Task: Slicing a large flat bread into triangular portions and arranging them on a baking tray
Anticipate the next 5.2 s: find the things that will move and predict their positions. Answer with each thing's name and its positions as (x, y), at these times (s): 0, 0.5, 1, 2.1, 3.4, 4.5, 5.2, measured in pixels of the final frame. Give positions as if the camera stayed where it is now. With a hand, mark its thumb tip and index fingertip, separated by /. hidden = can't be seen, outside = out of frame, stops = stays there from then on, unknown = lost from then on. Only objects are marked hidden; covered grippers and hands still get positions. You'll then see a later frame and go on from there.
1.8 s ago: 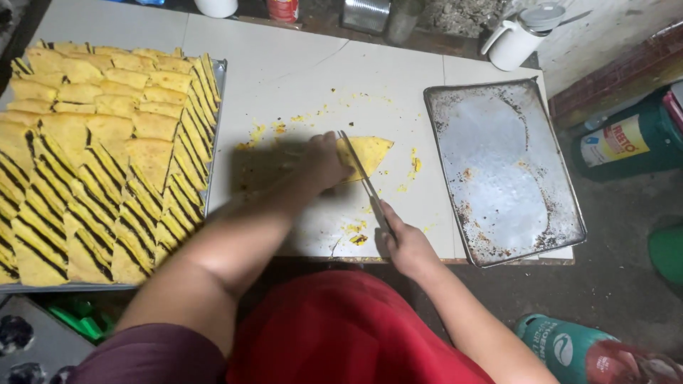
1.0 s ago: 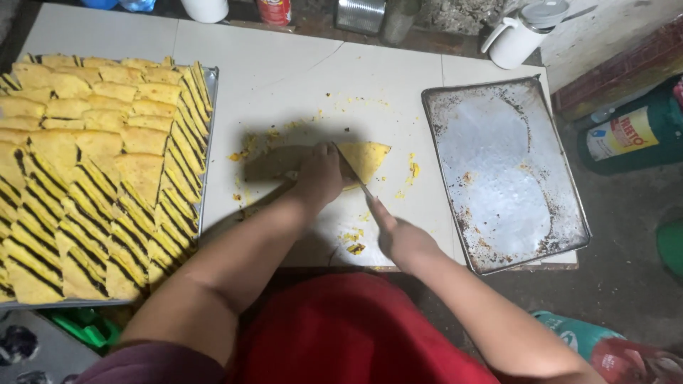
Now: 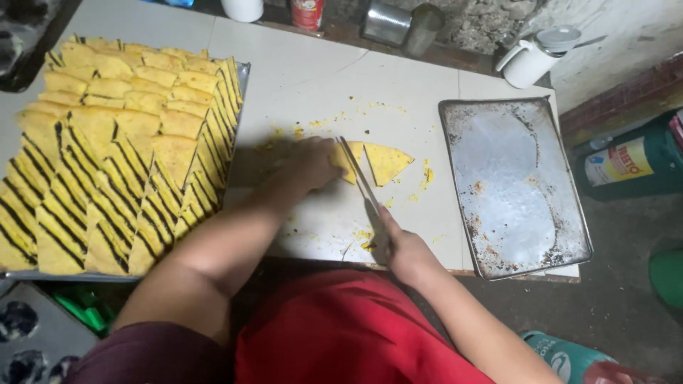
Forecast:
long bread knife: (364, 187) (343, 162) (357, 185) (436, 205) stops
triangular yellow bread slice: (353, 158) (351, 156) (351, 158) (355, 156) (241, 118) (126, 80) hidden
left hand: (340, 170)/(334, 146) (346, 168)/(332, 150) (343, 167)/(330, 150) (92, 115)/(69, 83) (238, 140)/(238, 107) (141, 91)/(118, 66) (148, 150)/(145, 131)
right hand: (390, 248)/(381, 209) (361, 220)/(357, 184) (378, 244)/(368, 203) (435, 255)/(447, 219) (433, 256)/(444, 220) (436, 256)/(451, 220) (431, 254)/(445, 219)

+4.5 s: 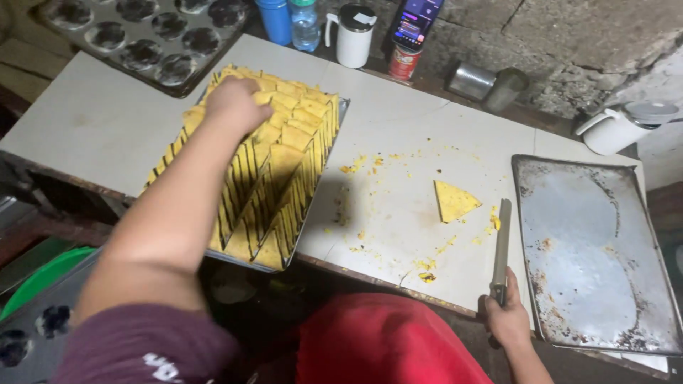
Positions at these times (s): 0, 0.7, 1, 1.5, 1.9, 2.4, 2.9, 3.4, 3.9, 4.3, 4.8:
long bread knife: (501, 253) (499, 250) (500, 250) (460, 240) (467, 236) (459, 207) (459, 245) (519, 250) (505, 244) stops
yellow flat bread wedge: (454, 201) (454, 201) (454, 201) (458, 210) stops
triangular yellow bread slice: hidden hidden hidden hidden hidden hidden hidden (435, 220) (242, 125) (174, 117) hidden
left hand: (272, 107)/(259, 88) (258, 154)/(258, 139) (306, 130)/(308, 113) (442, 217)/(443, 205) (447, 221)/(443, 202) (445, 222)/(440, 203) (444, 226)/(439, 205) (441, 231)/(442, 229) (253, 135)/(243, 105) (182, 126)/(175, 105) (286, 135)/(279, 119)
right hand: (491, 301)/(510, 267) (486, 296)/(504, 265) (484, 294)/(504, 268) (466, 296)/(465, 261) (477, 304)/(474, 266) (464, 263)/(465, 232) (473, 334)/(469, 288) (500, 300)/(527, 274) (494, 288)/(510, 261) stops

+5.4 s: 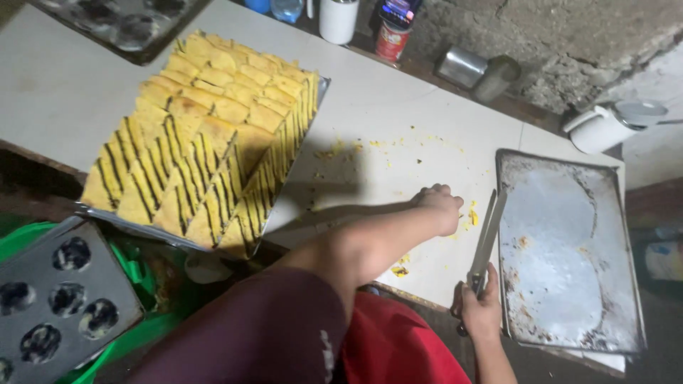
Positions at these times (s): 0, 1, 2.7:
long bread knife: (486, 245) (484, 254) (448, 215)
left hand: (444, 223)/(456, 208) (216, 181)/(216, 181) outside
right hand: (467, 288)/(490, 264) (463, 285)/(480, 263) (424, 267)/(413, 253)

